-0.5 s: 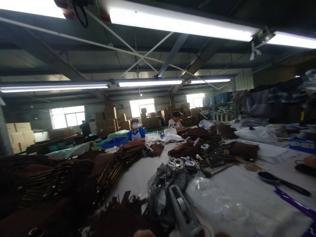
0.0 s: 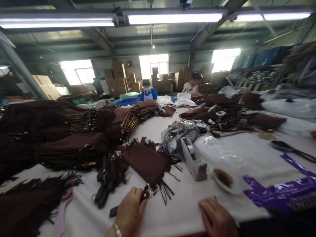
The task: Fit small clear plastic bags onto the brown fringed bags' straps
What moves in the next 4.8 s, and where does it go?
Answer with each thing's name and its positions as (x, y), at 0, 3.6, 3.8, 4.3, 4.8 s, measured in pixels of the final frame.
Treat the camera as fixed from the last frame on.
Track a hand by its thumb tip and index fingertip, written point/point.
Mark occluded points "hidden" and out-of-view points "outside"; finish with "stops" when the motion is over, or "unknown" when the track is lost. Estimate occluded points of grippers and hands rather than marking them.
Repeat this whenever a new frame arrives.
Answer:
small clear plastic bag: hidden (177, 227) (183, 229) outside outside
right hand: (204, 211)/(200, 206) (172, 198)/(177, 206) (177, 200)/(184, 207) (185, 229)/outside (185, 233)/outside

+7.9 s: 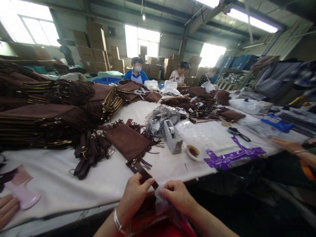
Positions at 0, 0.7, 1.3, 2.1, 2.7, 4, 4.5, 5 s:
brown fringed bag with strap: (127, 142) (127, 142) (131, 142) (131, 143) (133, 146) (135, 146) stops
small clear plastic bag: (163, 203) (166, 206) (168, 204) (161, 194) (156, 187) (154, 187) (145, 175) (144, 168)
left hand: (154, 178)/(154, 179) (149, 172)/(151, 175) (142, 159)/(144, 159) (142, 160)/(146, 158) (146, 169)/(148, 167) (134, 165)/(140, 161) (137, 170)/(141, 170) (135, 164)/(139, 163)
right hand: (161, 192)/(163, 198) (160, 189)/(163, 197) (159, 180)/(165, 191) unknown

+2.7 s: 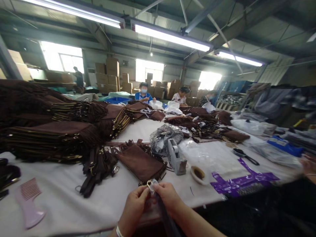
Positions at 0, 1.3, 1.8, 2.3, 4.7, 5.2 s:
small clear plastic bag: (162, 209) (160, 210) (150, 196) (149, 189) hidden hidden
left hand: (152, 187)/(154, 187) (140, 183)/(145, 180) (143, 189)/(147, 190) (141, 183)/(144, 183) unknown
right hand: (152, 183)/(152, 193) (153, 192)/(154, 196) (153, 193)/(154, 195) (153, 199)/(154, 193) (148, 182)/(149, 183) unknown

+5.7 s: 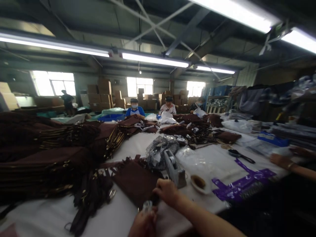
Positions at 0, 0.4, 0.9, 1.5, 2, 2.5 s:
brown fringed bag with strap: (137, 182) (140, 180) (139, 178) (136, 175) (134, 178) (132, 177)
small clear plastic bag: (148, 209) outside outside outside (146, 219) (145, 222)
left hand: (153, 205)/(156, 207) (153, 197)/(152, 206) (147, 190)/(149, 194) (140, 188)/(141, 192) (136, 187)/(138, 192) (136, 189)/(138, 195)
right hand: (155, 192)/(158, 193) outside outside outside unknown

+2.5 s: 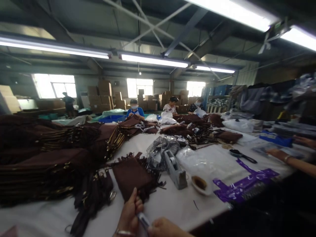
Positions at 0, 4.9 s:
right hand: (147, 228)/outside (182, 191)/(183, 197)

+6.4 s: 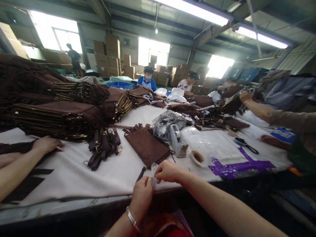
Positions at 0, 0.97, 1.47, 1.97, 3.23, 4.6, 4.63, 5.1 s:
brown fringed bag with strap: (147, 146) (148, 149) (149, 150) (148, 150) (149, 150) (151, 150) (151, 150) (153, 152)
small clear plastic bag: (153, 176) (153, 199) (162, 190) (174, 199) (156, 177) (170, 187) (170, 187) (164, 180)
left hand: (151, 178)/(155, 184) (157, 183)/(158, 189) (162, 191)/(163, 196) (164, 181)/(163, 187) (163, 194)/(166, 191) (154, 173)/(154, 176) (152, 173)/(151, 175) (160, 180)/(156, 187)
right hand: (159, 179)/(156, 181) (158, 183)/(157, 178) (161, 181)/(162, 188) (165, 178)/(163, 186) (161, 193)/(159, 192) (168, 181)/(169, 189) (170, 181)/(170, 188) (159, 191)/(157, 196)

